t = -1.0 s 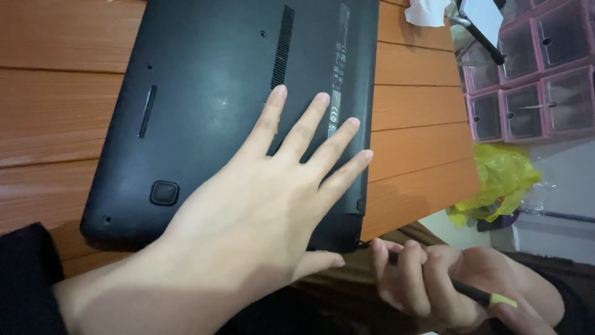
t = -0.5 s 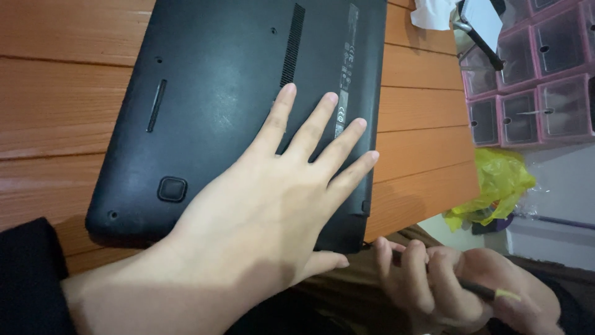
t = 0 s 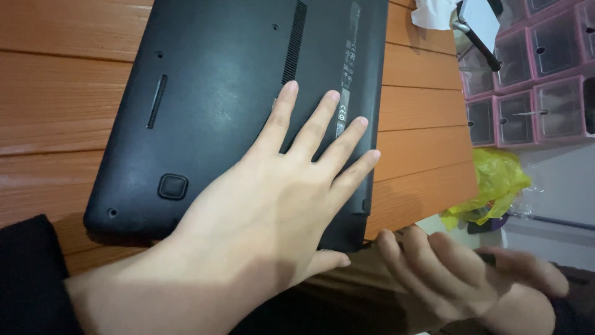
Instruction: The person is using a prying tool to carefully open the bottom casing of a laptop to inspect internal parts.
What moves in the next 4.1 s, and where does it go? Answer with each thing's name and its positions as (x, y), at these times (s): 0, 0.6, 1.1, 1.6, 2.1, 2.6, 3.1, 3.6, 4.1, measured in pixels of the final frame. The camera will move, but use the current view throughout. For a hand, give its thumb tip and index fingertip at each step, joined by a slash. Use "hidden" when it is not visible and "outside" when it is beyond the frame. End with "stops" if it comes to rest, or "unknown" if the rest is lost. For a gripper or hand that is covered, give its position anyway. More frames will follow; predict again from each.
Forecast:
black screwdriver with yellow cap: (446, 253) (459, 250) (472, 247) (447, 241) (445, 241) (452, 277) hidden hidden hidden
left hand: (351, 270)/(378, 150) (352, 266)/(381, 148) (352, 269)/(381, 148) (351, 269)/(380, 150) (352, 268)/(380, 151) (354, 267)/(380, 150) (352, 260)/(381, 144) (354, 258)/(382, 143) (368, 264)/(390, 143)
right hand: (363, 300)/(409, 225) (385, 243)/(388, 231) (422, 241)/(399, 240) (408, 243)/(390, 235) (413, 237)/(396, 236) (384, 250)/(394, 232) (400, 249)/(391, 231) (378, 238)/(387, 259) (436, 257)/(390, 215)

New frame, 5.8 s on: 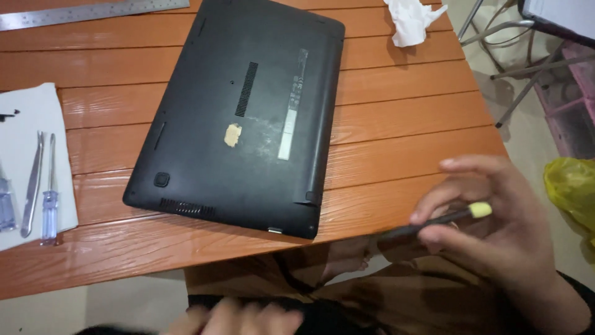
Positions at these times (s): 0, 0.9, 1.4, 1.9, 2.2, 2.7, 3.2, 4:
black screwdriver with yellow cap: (437, 221) (342, 263) outside outside stops
small screwdriver with clear blue handle: (3, 186) (3, 186) (3, 186) (3, 186) (3, 186) outside outside outside
left hand: (298, 323)/(273, 330) (296, 272)/(288, 257) outside outside (45, 228)/(11, 242) outside outside outside
right hand: (422, 236)/(445, 169) (368, 304)/(365, 250) (338, 253)/(321, 214) (344, 256)/(326, 223) (343, 259)/(321, 228) (342, 262)/(323, 234) (341, 262)/(321, 239) (344, 261)/(322, 239)

